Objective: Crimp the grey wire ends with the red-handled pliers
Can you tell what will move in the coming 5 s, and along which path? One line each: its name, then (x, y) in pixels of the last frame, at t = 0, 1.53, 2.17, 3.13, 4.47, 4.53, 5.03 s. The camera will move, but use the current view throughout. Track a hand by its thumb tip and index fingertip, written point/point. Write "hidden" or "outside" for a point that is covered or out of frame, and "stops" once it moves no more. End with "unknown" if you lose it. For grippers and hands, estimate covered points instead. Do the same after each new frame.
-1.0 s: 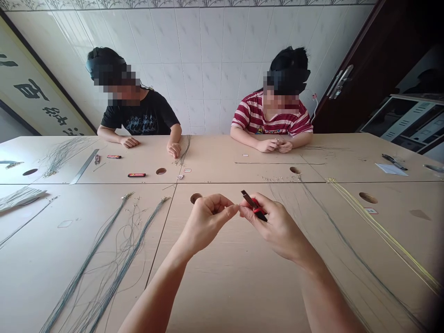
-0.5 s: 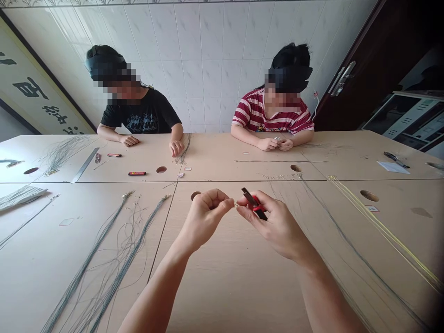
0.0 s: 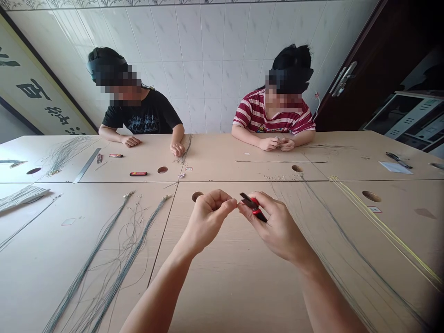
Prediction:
red-handled pliers: (254, 207) (279, 194) (272, 234) (281, 188) (293, 197) (295, 197) (285, 198)
single thin grey wire: (238, 203) (223, 202) (218, 227) (274, 216) (271, 201) (273, 202) (282, 227)
left hand: (236, 199)/(232, 210) (152, 240)/(209, 323) (146, 173)/(169, 160) (370, 288)/outside (274, 201)/(273, 235) (279, 207)/(279, 238) (335, 281)/outside
right hand: (241, 206)/(250, 215) (260, 187)/(260, 197) (252, 240)/(256, 247) (265, 182)/(263, 189) (275, 188)/(276, 194) (276, 188)/(277, 194) (268, 189)/(267, 195)

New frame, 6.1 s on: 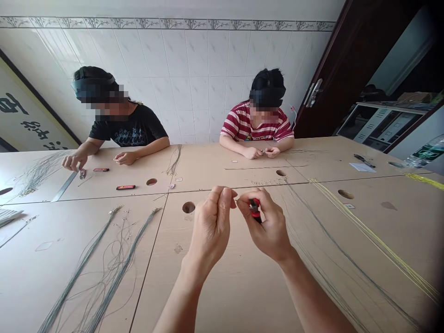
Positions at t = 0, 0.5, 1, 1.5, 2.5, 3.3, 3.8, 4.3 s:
red-handled pliers: (255, 209) (251, 209) (251, 209) (255, 210) (257, 210) (263, 206) stops
left hand: (229, 189)/(237, 201) (225, 202)/(227, 214) (227, 206)/(229, 216) (228, 210)/(230, 218) (228, 206)/(229, 216) (229, 204)/(231, 215) (232, 205)/(231, 214) (234, 207)/(232, 215)

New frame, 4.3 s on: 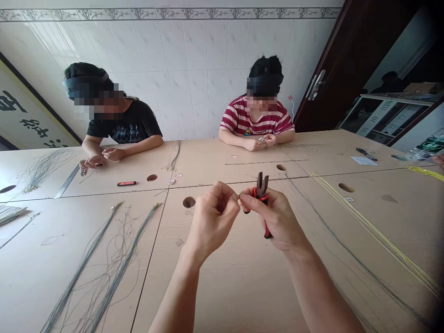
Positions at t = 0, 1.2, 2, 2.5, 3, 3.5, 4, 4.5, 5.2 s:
right hand: (241, 194)/(243, 207) (241, 195)/(243, 206) (241, 194)/(244, 205) (241, 195)/(245, 206) (242, 195)/(241, 195) (238, 197)/(242, 207) stops

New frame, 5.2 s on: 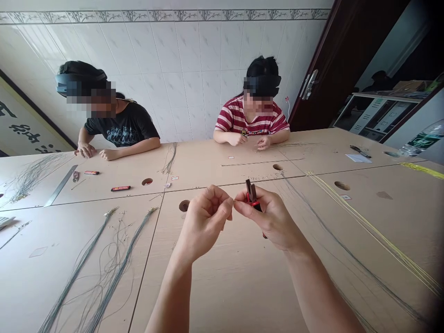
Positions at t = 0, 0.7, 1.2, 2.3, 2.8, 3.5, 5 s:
red-handled pliers: (253, 199) (253, 198) (254, 199) (252, 201) (253, 201) (254, 203) (250, 213)
left hand: (229, 201)/(227, 211) (229, 201)/(227, 212) (231, 202)/(226, 212) (230, 201)/(227, 213) (230, 210)/(227, 218) (225, 210)/(224, 218) (222, 205)/(219, 214)
right hand: (234, 203)/(238, 211) (234, 202)/(238, 210) (235, 201)/(233, 202) (235, 203)/(238, 211) stops

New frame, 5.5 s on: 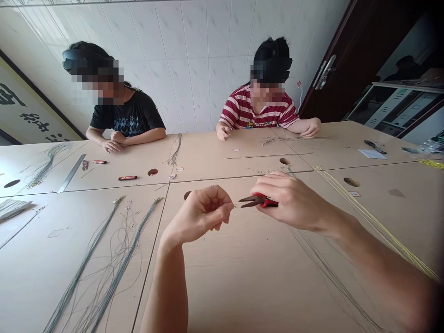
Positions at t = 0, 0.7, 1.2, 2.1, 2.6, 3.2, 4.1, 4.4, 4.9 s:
red-handled pliers: (259, 201) (261, 209) (262, 210) (262, 210) (261, 210) (260, 208) (259, 203) (257, 201) (257, 208)
single thin grey wire: (234, 206) (240, 213) (241, 213) (241, 213) (240, 214) (239, 211) (242, 212) (242, 213) (240, 206)
left hand: (232, 207)/(228, 212) (233, 220)/(234, 220) (234, 219)/(235, 220) (235, 216)/(234, 219) (235, 216)/(234, 218) (237, 211)/(234, 218) (241, 210)/(236, 217) (244, 212)/(237, 219) (240, 205)/(235, 214)
right hand: (257, 199)/(258, 205) (267, 205)/(274, 213) (269, 207)/(275, 215) (268, 208)/(271, 215) (267, 209)/(270, 215) (265, 205)/(267, 212) (243, 209)/(255, 218) (245, 211)/(255, 219) (244, 208)/(256, 216)

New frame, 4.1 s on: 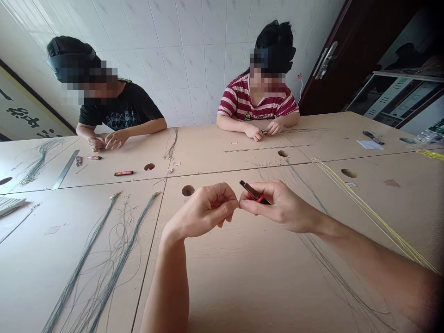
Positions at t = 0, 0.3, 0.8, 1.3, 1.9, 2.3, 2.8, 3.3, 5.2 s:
single thin grey wire: (239, 204) (239, 206) (237, 199) (239, 195) (241, 193) (241, 194) (240, 193) (239, 193) (231, 183)
left hand: (238, 203)/(233, 210) (241, 205)/(234, 212) (237, 198)/(232, 207) (234, 196)/(231, 204) (232, 193)/(238, 194) (237, 195)/(237, 202) stops
right hand: (239, 202)/(251, 211) (241, 203)/(252, 212) (241, 201)/(253, 208) (243, 194)/(252, 203) (244, 194)/(250, 202) (244, 197)/(252, 203) (242, 196)/(251, 203) (242, 195)/(252, 203) (247, 187)/(250, 197)

